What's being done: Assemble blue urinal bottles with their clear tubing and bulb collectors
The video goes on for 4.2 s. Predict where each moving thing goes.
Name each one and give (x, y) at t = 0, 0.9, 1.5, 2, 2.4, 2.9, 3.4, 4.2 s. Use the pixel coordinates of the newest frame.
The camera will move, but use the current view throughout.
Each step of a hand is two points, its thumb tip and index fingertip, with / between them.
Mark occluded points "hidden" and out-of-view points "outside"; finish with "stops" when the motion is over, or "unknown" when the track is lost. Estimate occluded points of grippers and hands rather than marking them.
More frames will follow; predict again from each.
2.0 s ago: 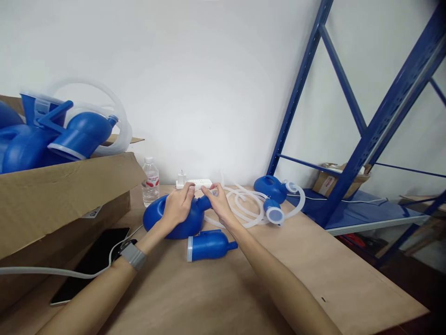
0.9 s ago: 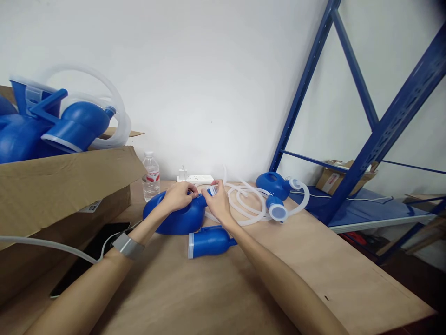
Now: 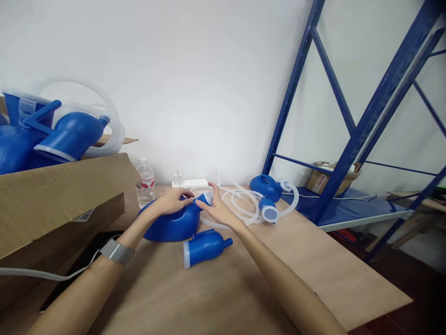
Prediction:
blue collector cup with handle: (206, 248) (211, 203) (194, 188) (201, 203) (200, 201) (201, 205) (195, 201) (195, 201)
clear corrugated tube: (219, 224) (223, 227) (215, 226) (226, 228) (226, 227) (228, 243) (227, 241) (229, 246)
blue urinal bottle: (170, 221) (162, 217) stops
left hand: (193, 199)/(195, 198) (206, 209)/(209, 188) (195, 194)/(189, 178) (199, 210)/(197, 194) (198, 207)/(197, 193) (200, 210)/(199, 197) (193, 210)/(196, 193) (194, 210)/(203, 188)
right hand: (199, 201)/(207, 185) (229, 194)/(220, 191) (219, 226)/(220, 228) (238, 201)/(242, 199) (233, 197)/(231, 192) (226, 207)/(223, 205) (223, 208)/(221, 210) (225, 206)/(222, 205)

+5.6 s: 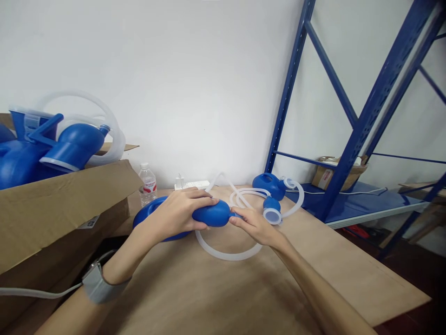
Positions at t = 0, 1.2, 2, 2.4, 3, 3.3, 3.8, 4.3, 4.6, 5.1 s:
blue collector cup with handle: (210, 213) (189, 199) (198, 207) (198, 207) (200, 207) (202, 212) (207, 202) (212, 206) (210, 203) (212, 200)
clear corrugated tube: (229, 257) (228, 254) (228, 255) (228, 255) (228, 255) (228, 258) (223, 234) (225, 234) (226, 237) (225, 238)
left hand: (210, 225)/(218, 203) (193, 210)/(193, 188) (199, 217)/(204, 195) (199, 217)/(204, 196) (203, 219)/(205, 197) (206, 221)/(205, 202) (203, 209)/(211, 201) (206, 211)/(219, 210) (204, 206)/(215, 202) (212, 209)/(216, 197)
right hand: (227, 216)/(228, 224) (232, 204)/(226, 205) (229, 206)/(221, 218) (228, 207)/(228, 221) (225, 211)/(228, 223) (225, 212)/(228, 224) (227, 209)/(234, 221) (227, 210)/(237, 220) (225, 208)/(232, 218) (231, 202)/(230, 212)

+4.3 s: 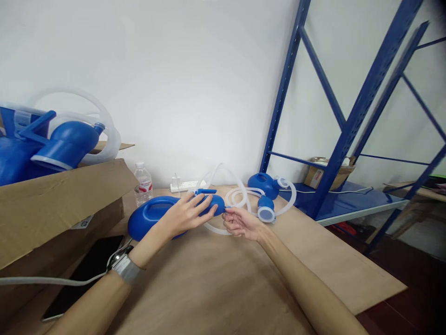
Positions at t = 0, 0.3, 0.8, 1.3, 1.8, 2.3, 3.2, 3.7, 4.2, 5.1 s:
left hand: (202, 210)/(215, 208) (200, 205)/(211, 201) (208, 208)/(212, 196) (207, 208)/(212, 196) (200, 207)/(212, 199) (200, 207)/(213, 201) (205, 211)/(216, 202) (207, 213)/(217, 204) (203, 210)/(212, 204) (207, 213)/(209, 201)
right hand: (223, 209)/(232, 219) (221, 206)/(228, 217) (226, 201)/(225, 210) (228, 200)/(226, 208) (224, 204)/(220, 209) (223, 205)/(223, 205) (227, 204)/(230, 198) (227, 205)/(232, 199) (225, 208)/(225, 198) (223, 212)/(224, 222)

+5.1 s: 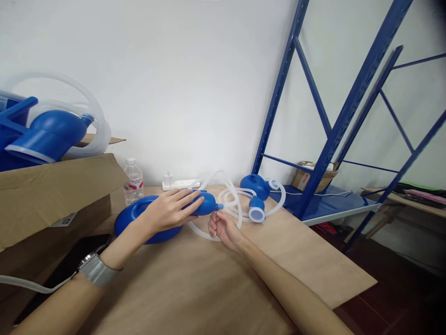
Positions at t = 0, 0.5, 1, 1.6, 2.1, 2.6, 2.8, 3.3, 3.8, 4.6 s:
blue collector cup with handle: (199, 203) (201, 203) (201, 205) (199, 199) (199, 201) (200, 202) (198, 202) (198, 198) (174, 182) (174, 186)
clear corrugated tube: (211, 237) (212, 237) (213, 236) (216, 237) (216, 239) (217, 241) (217, 242) (218, 242) (218, 242) (221, 241)
left hand: (199, 212)/(202, 200) (200, 212)/(204, 200) (194, 211)/(205, 206) (190, 207)/(206, 204) (191, 207)/(205, 203) (189, 210)/(203, 207) (188, 208)/(202, 206) (186, 202)/(200, 200) (175, 191)/(181, 175) (176, 198)/(179, 176)
right hand: (216, 211)/(215, 221) (215, 212)/(213, 217) (217, 213)/(215, 220) (222, 203)/(222, 209) (218, 206)/(216, 213) (217, 210)/(220, 219) (225, 205)/(219, 218) (228, 202)/(226, 193) (206, 187)/(199, 180) (204, 189)/(203, 179)

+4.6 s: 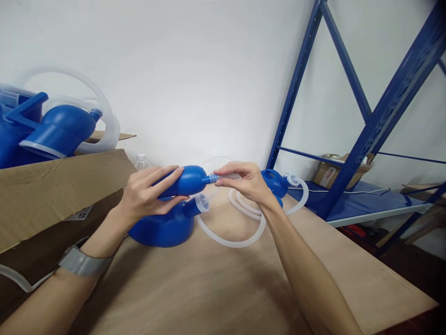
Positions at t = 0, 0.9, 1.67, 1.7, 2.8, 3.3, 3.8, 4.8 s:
blue collector cup with handle: (183, 181) (183, 179) (184, 184) (185, 184) (216, 115) (210, 123) (240, 145) (265, 154)
clear corrugated tube: (236, 245) (235, 253) (236, 260) (237, 260) (243, 264) (242, 265) (240, 269) (241, 274)
left hand: (185, 194)/(187, 170) (186, 193)/(182, 166) (190, 198)/(185, 170) (190, 198)/(185, 170) (246, 152)/(243, 162) (236, 165)/(227, 179) (250, 190)/(242, 193) (256, 194)/(246, 199)
right hand: (215, 184)/(214, 174) (218, 181)/(218, 164) (220, 187)/(216, 173) (221, 187)/(216, 173) (245, 146)/(245, 144) (248, 145)/(240, 141) (249, 181)/(266, 113) (262, 141)/(286, 122)

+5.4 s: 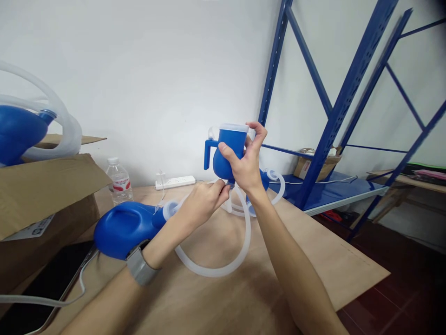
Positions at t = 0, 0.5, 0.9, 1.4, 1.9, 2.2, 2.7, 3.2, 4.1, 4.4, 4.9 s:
blue collector cup with handle: (229, 152) (246, 142) (237, 146) (251, 142) stops
left hand: (228, 188)/(225, 195) (240, 183)/(240, 198) (240, 182)/(228, 195) (234, 182)/(232, 188) (233, 184)/(233, 193) (240, 191)/(238, 190) (240, 192)/(235, 189) (235, 189)/(237, 198) (240, 185)/(240, 196) (239, 184)/(242, 193) (242, 187)/(237, 197)
right hand: (219, 144)/(244, 122) (248, 129)/(265, 111) (241, 135)/(256, 121) (260, 133)/(275, 126) (257, 132)/(275, 123) (251, 131)/(272, 118) (256, 130)/(275, 115) (251, 129)/(270, 111) (249, 130)/(274, 110) (250, 130)/(275, 110) (241, 133)/(267, 108)

